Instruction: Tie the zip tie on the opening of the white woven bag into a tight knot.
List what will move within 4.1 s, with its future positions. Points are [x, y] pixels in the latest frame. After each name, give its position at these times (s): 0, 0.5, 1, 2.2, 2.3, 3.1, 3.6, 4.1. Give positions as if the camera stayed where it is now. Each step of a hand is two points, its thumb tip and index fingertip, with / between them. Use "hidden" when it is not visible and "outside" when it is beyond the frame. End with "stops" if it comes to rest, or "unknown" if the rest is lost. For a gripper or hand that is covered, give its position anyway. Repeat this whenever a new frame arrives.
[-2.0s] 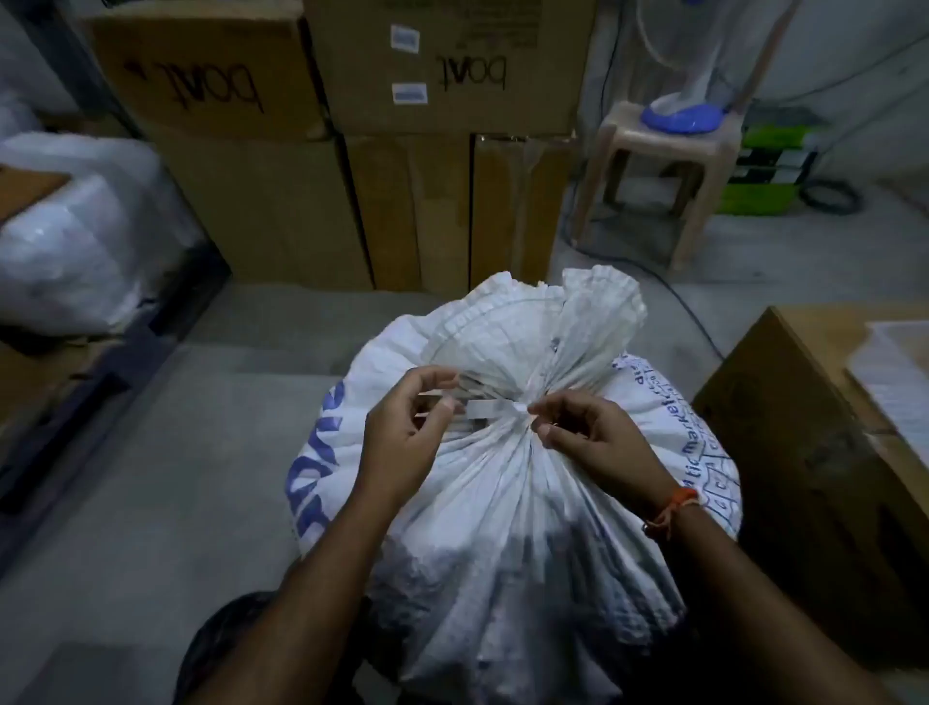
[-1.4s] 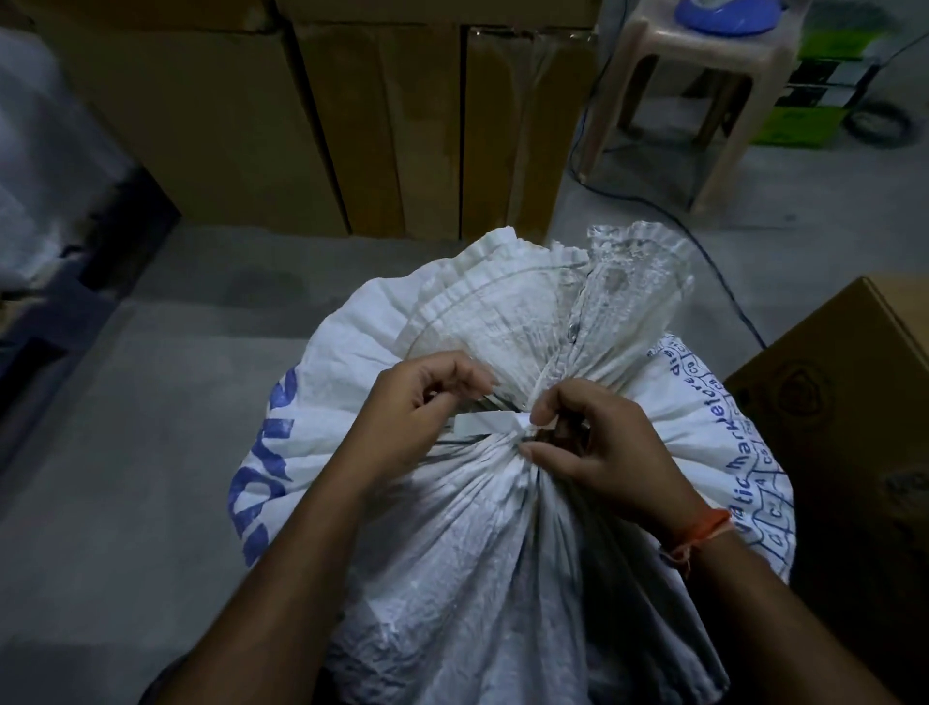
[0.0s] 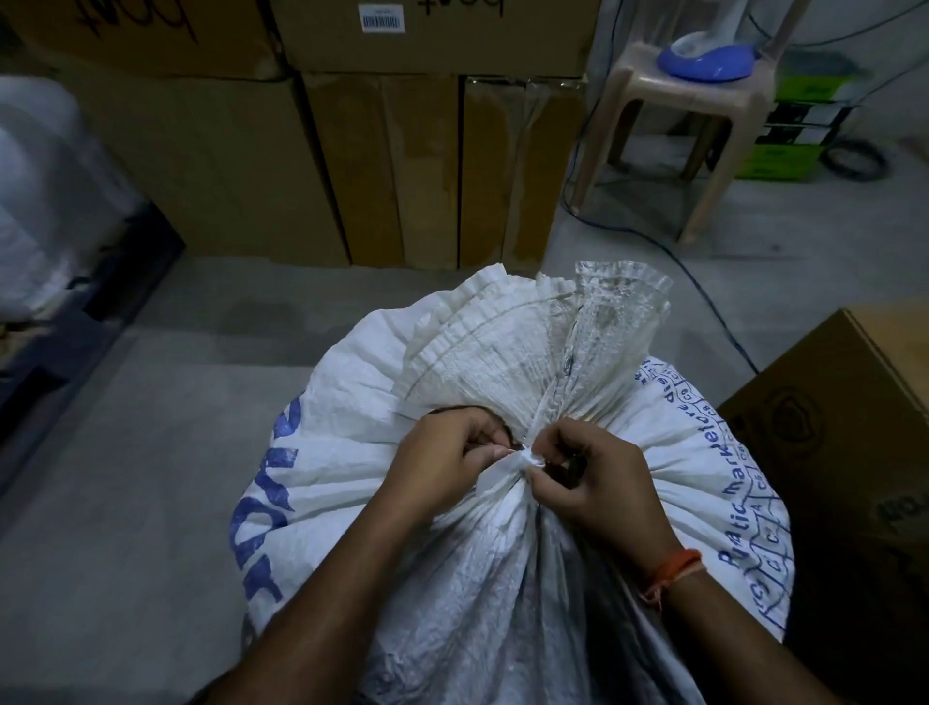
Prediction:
left hand: [508, 448]/[509, 447] [506, 452]/[512, 457] [506, 452]/[513, 454] [512, 449]/[520, 450] [512, 449]/[519, 450] [505, 460]/[507, 460] [511, 458]/[515, 461] [515, 458]/[523, 464]

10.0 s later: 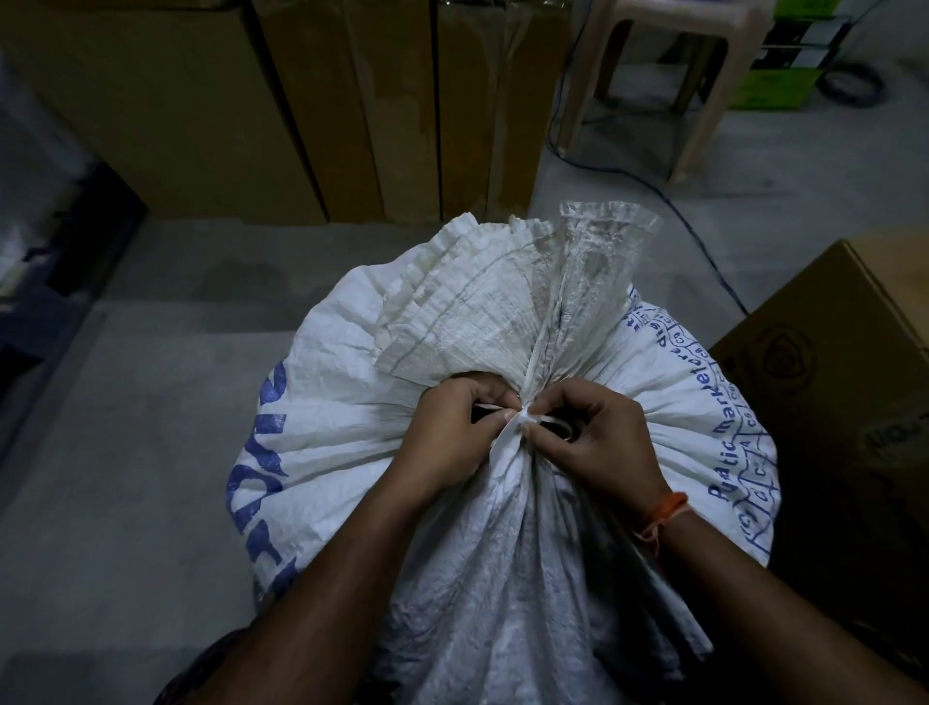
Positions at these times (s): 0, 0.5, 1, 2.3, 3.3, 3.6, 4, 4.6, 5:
right hand: [529, 424]/[537, 417] [527, 426]/[538, 417] [527, 424]/[537, 417] [528, 425]/[537, 418] [527, 427]/[536, 417] [526, 424]/[536, 418] [537, 420]/[537, 399] [532, 422]/[550, 429] [564, 458]/[568, 455]

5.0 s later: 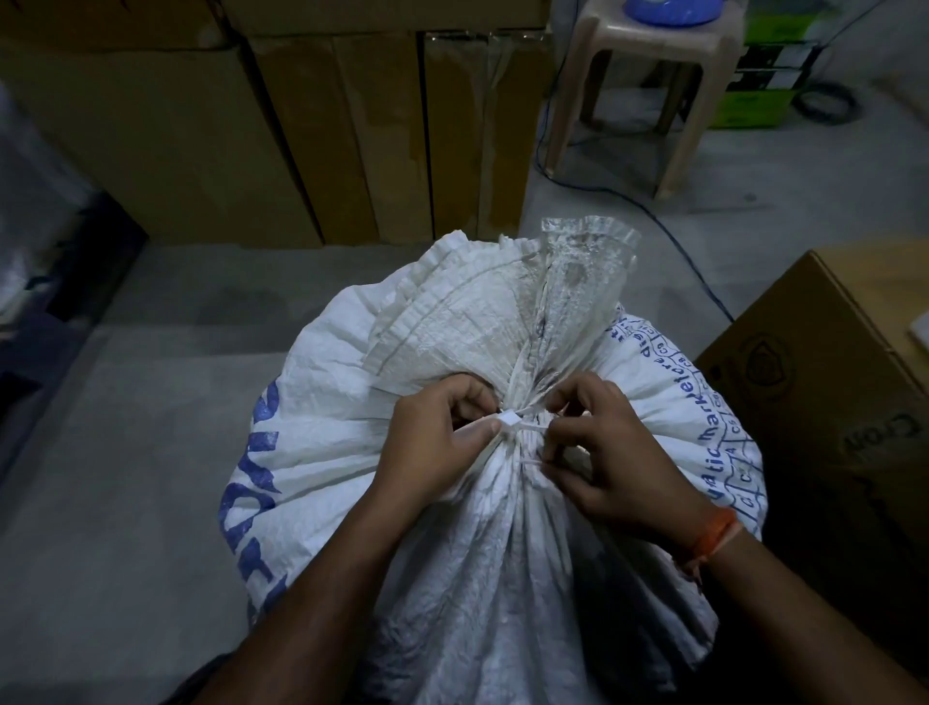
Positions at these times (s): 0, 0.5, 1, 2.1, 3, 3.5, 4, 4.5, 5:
left hand: [500, 423]/[492, 414] [523, 437]/[507, 420] [517, 433]/[502, 421] [498, 441]/[497, 433] [487, 448]/[498, 431] [495, 447]/[500, 435] stops
right hand: [547, 467]/[551, 464] [529, 436]/[545, 441] [527, 431]/[549, 444] [525, 439]/[552, 448] [519, 443]/[536, 447] [522, 444]/[540, 452] [527, 445]/[542, 450] [520, 444]/[536, 449] [526, 447]/[546, 451]

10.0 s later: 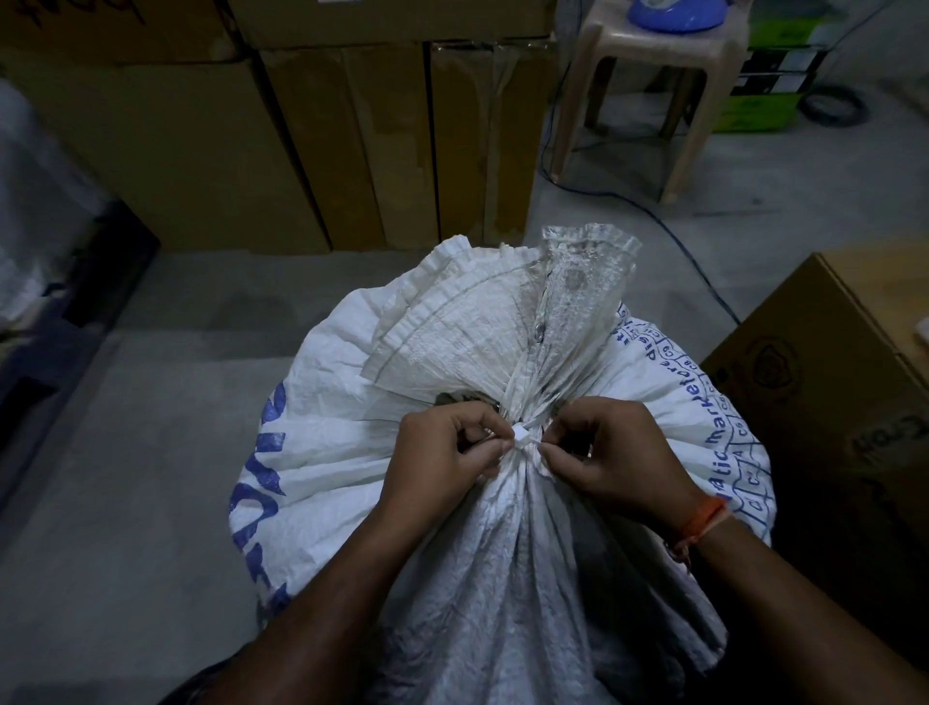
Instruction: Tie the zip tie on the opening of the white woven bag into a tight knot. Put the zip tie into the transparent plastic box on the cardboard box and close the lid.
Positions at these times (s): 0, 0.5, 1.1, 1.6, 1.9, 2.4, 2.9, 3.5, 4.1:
white zip tie: [524, 433] [524, 435] [527, 437] [528, 435] [528, 443] [608, 452] [722, 480] [854, 406] outside
left hand: [507, 441]/[509, 440] [509, 444]/[510, 441] [511, 443]/[511, 442] [512, 419]/[506, 402] [504, 430]/[509, 453] [576, 503]/[591, 471] [598, 468]/[647, 462] [797, 441]/[779, 435] outside
right hand: [542, 448]/[556, 454] [534, 449]/[552, 455] [541, 446]/[559, 451] [539, 442]/[540, 422] [548, 421]/[559, 441] [639, 492]/[637, 503] [839, 584]/[843, 590] [919, 573]/[922, 556] outside

